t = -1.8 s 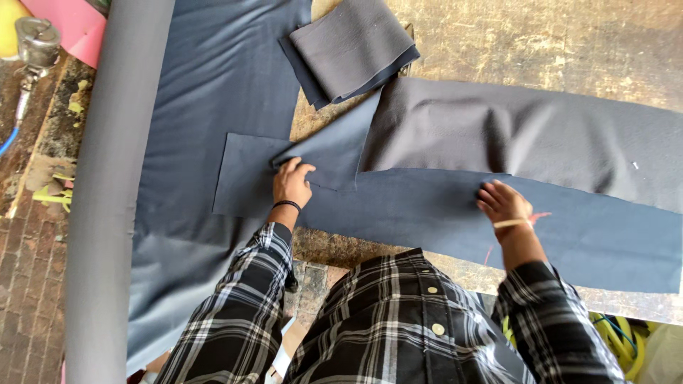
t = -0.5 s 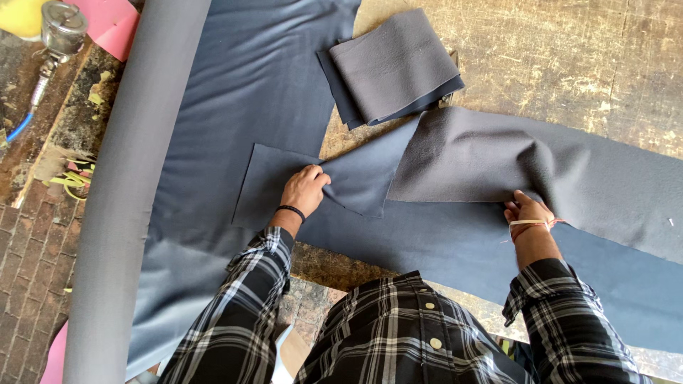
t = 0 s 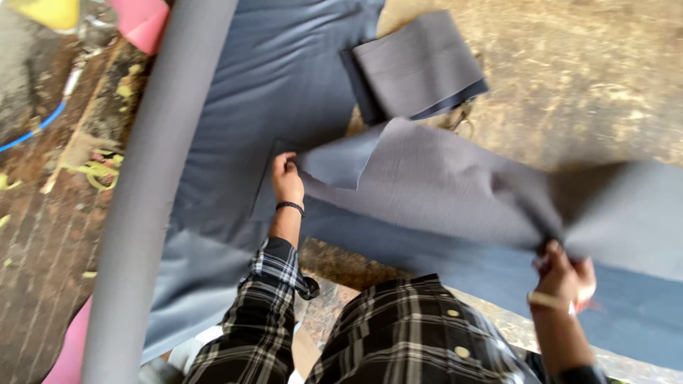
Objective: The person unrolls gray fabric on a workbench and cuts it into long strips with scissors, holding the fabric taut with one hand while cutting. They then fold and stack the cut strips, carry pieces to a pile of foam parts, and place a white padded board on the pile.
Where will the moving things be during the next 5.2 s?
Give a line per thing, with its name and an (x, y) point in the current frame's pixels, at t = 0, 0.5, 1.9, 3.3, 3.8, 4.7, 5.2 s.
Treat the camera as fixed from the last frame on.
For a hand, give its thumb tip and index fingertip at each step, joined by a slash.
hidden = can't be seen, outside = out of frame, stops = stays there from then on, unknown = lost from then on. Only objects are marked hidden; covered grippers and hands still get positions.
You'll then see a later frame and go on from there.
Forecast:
long gray fabric strip: (512, 203) (470, 231) (462, 256) (478, 260) (415, 233) (370, 218) (380, 211)
left hand: (290, 160)/(294, 154) (281, 183)/(284, 172) (411, 253)/(413, 223) (447, 266)/(437, 244) (418, 236)/(411, 231) (326, 208)/(317, 194) (320, 224)/(320, 216)
right hand: (553, 247)/(561, 249) (491, 274)/(498, 277) (623, 350)/(631, 353) (655, 319)/(653, 308) (531, 271)/(536, 264) (451, 234)/(453, 231) (465, 233)/(473, 225)

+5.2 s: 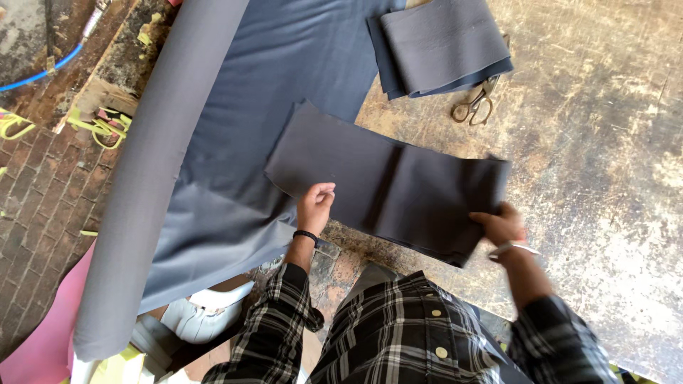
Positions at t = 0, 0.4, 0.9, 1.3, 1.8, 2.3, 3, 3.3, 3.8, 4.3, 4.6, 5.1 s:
long gray fabric strip: (390, 187) (469, 207) (449, 204) (436, 176) (438, 49) (435, 53) (372, 161) (310, 258) (250, 307) (187, 369) outside outside
folded gray fabric stack: (441, 46) (441, 46) (441, 46) (441, 46) (378, 63) (383, 64) hidden hidden hidden hidden hidden hidden
left hand: (332, 193)/(332, 186) (353, 198)/(353, 190) (374, 208)/(373, 201) (381, 168)/(390, 174) (377, 79)/(369, 79) (387, 122)/(386, 118) (295, 216)/(321, 195) (286, 355)/(298, 326) outside/(266, 367) outside outside outside
right hand: (472, 213)/(480, 207) (518, 206)/(521, 201) (485, 223)/(507, 212) (470, 183)/(447, 154) (492, 35)/(505, 24) (455, 33)/(463, 39) (388, 165)/(372, 153) (313, 317)/(297, 293) outside/(215, 375) outside outside outside

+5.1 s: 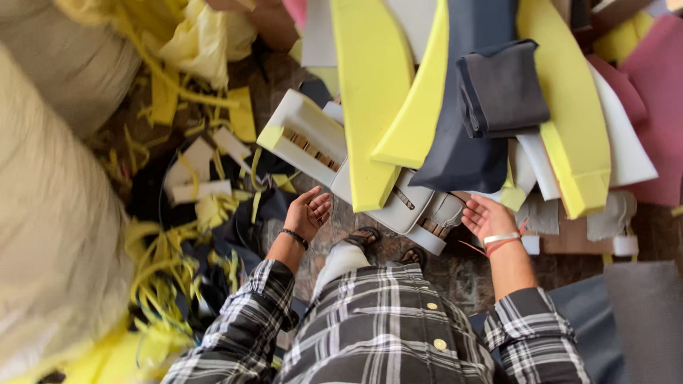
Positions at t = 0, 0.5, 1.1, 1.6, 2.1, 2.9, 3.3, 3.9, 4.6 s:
white padded board: (395, 201) (395, 201) (395, 201) (395, 201) (395, 201) (372, 226) (325, 225) (310, 220) (283, 239)
flat metal blade: (403, 198) (403, 198) (403, 198) (403, 198) (403, 198) (375, 216) (328, 217) (314, 213) (289, 234)
foam-padded wooden armrest frame: (352, 171) (352, 171) (352, 171) (352, 171) (343, 178) (320, 211) (274, 207) (256, 197) (244, 203)
left hand: (313, 191)/(320, 187) (287, 236)/(294, 230) (264, 193)/(273, 196) (269, 181)/(268, 180) (283, 158)/(279, 158) (254, 211)/(245, 206) (203, 202)/(193, 196) (184, 185)/(171, 178) (171, 158)/(157, 151)
right hand: (479, 198)/(476, 199) (416, 184)/(413, 181) (394, 193)/(393, 191) (337, 217)/(337, 220) (357, 233)/(360, 236) (351, 260)/(372, 268) (314, 270)/(337, 269) (322, 251)/(342, 262) (288, 272)/(307, 292)

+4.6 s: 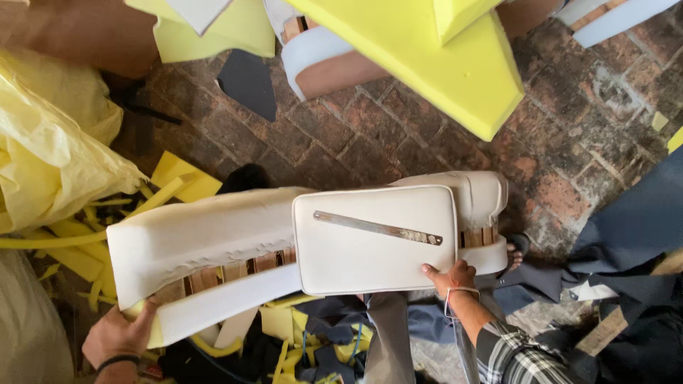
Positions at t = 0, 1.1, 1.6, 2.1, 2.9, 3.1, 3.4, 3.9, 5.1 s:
white padded board: (376, 240) (364, 243) (368, 256) (450, 132) outside outside outside outside outside
flat metal blade: (378, 228) (367, 230) (360, 251) (398, 262) outside outside (552, 52) (517, 40) outside
left hand: (157, 300)/(131, 312) (381, 255)/(393, 225) (372, 258)/(375, 254) (379, 262)/(374, 257) outside outside (568, 45)/(532, 60) (534, 48)/(498, 75) outside
right hand: (422, 265)/(461, 262) (428, 249)/(434, 245) (419, 273)/(416, 251) (541, 167)/(527, 157) outside outside outside outside outside

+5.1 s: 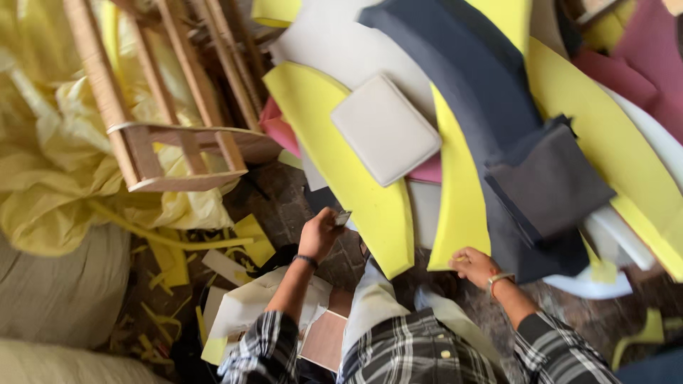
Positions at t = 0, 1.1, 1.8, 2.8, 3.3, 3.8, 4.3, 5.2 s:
flat metal blade: (341, 219) (478, 252) outside outside stops
left hand: (348, 229)/(335, 222) (501, 292)/(509, 290) outside outside outside outside outside outside
right hand: (450, 263)/(453, 260) (527, 338)/(516, 323) outside outside outside outside outside outside

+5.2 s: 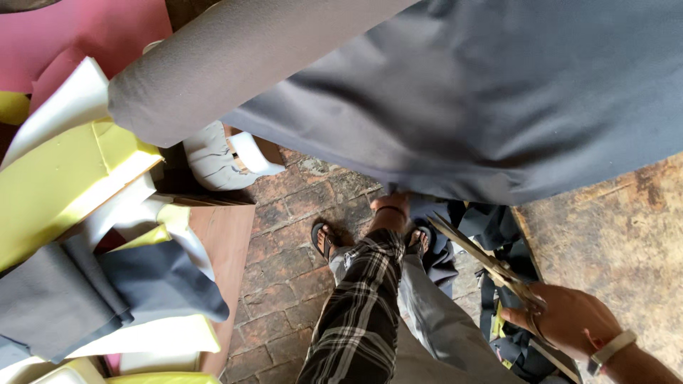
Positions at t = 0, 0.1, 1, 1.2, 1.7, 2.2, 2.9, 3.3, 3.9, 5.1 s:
metal scissors: (496, 269) (491, 266) (390, 244) (352, 245) (305, 256) (283, 283) (645, 232) (627, 302) stops
gray fabric offcut: (411, 208) (408, 211) (361, 264) (345, 274) (321, 291) (324, 300) (452, 291) outside outside outside
left hand: (402, 215)/(406, 198) (392, 220)/(391, 213) (394, 298)/(392, 291) (393, 298)/(393, 288) (385, 316)/(390, 308) (399, 323)/(405, 322) (424, 260)/(436, 252) (512, 332)/(525, 319) (440, 371)/(473, 356) outside
right hand: (503, 311)/(533, 317) (499, 310)/(520, 309) (422, 256)/(446, 242) (393, 255)/(419, 232) (337, 256)/(359, 233) (321, 288)/(347, 267) (593, 235)/(587, 237) (464, 321)/(486, 285) (448, 368)/(453, 360) outside

